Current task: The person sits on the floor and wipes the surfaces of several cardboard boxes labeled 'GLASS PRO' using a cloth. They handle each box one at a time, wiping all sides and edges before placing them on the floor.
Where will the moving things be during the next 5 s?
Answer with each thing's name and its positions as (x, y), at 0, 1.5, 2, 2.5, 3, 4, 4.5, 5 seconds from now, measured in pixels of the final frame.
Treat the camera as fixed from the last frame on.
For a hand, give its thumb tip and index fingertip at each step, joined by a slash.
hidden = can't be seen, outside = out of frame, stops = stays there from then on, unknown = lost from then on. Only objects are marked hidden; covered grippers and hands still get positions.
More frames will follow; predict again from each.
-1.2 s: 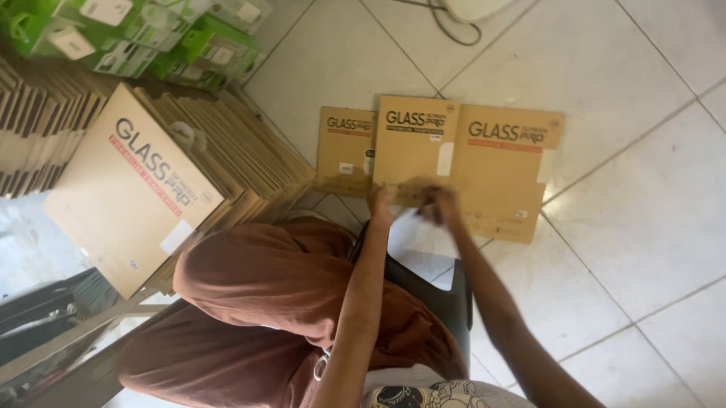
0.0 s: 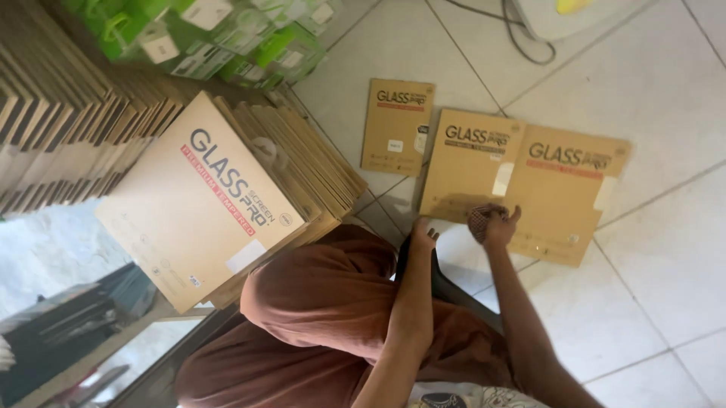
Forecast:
checkered cloth: (482, 221) (526, 245) (505, 252) (449, 210) (449, 129) hidden hidden (196, 372)
medium GLASS PRO cardboard box: (471, 167) (481, 214) stops
large GLASS PRO cardboard box: (198, 202) (198, 202) (198, 202) (198, 202) (254, 214) outside outside (67, 389)
left hand: (423, 216)/(420, 221) (428, 225)/(419, 217) (429, 219)/(436, 199) (244, 237)/(232, 213) (219, 242)/(221, 220) (326, 377)/(317, 347) (285, 374)/(271, 357) (295, 347)/(289, 318)
right hand: (485, 205)/(507, 202) (535, 232)/(561, 232) (524, 238)/(524, 231) (448, 184)/(463, 168) (455, 102)/(443, 98) unknown

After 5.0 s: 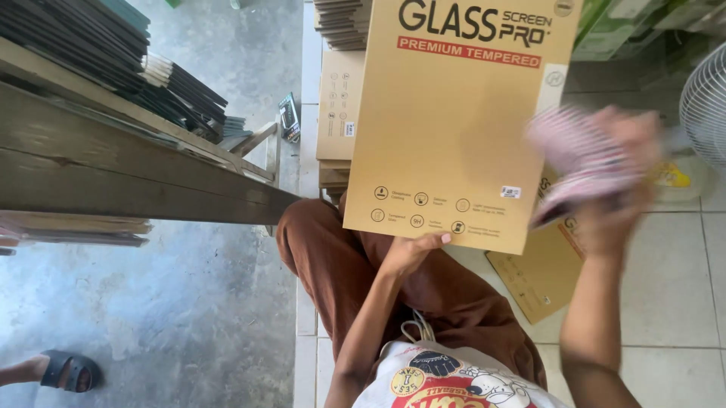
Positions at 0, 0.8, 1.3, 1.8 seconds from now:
checkered cloth: (581, 159) (490, 43) (477, 27) outside
large GLASS PRO cardboard box: (459, 113) (499, 129) (473, 116) (459, 116)
left hand: (442, 240)/(442, 219) (461, 248)/(466, 234) (460, 220)/(460, 192) (441, 228)/(443, 204)
right hand: (596, 173)/(617, 128) (479, 44)/outside (453, 1)/outside outside

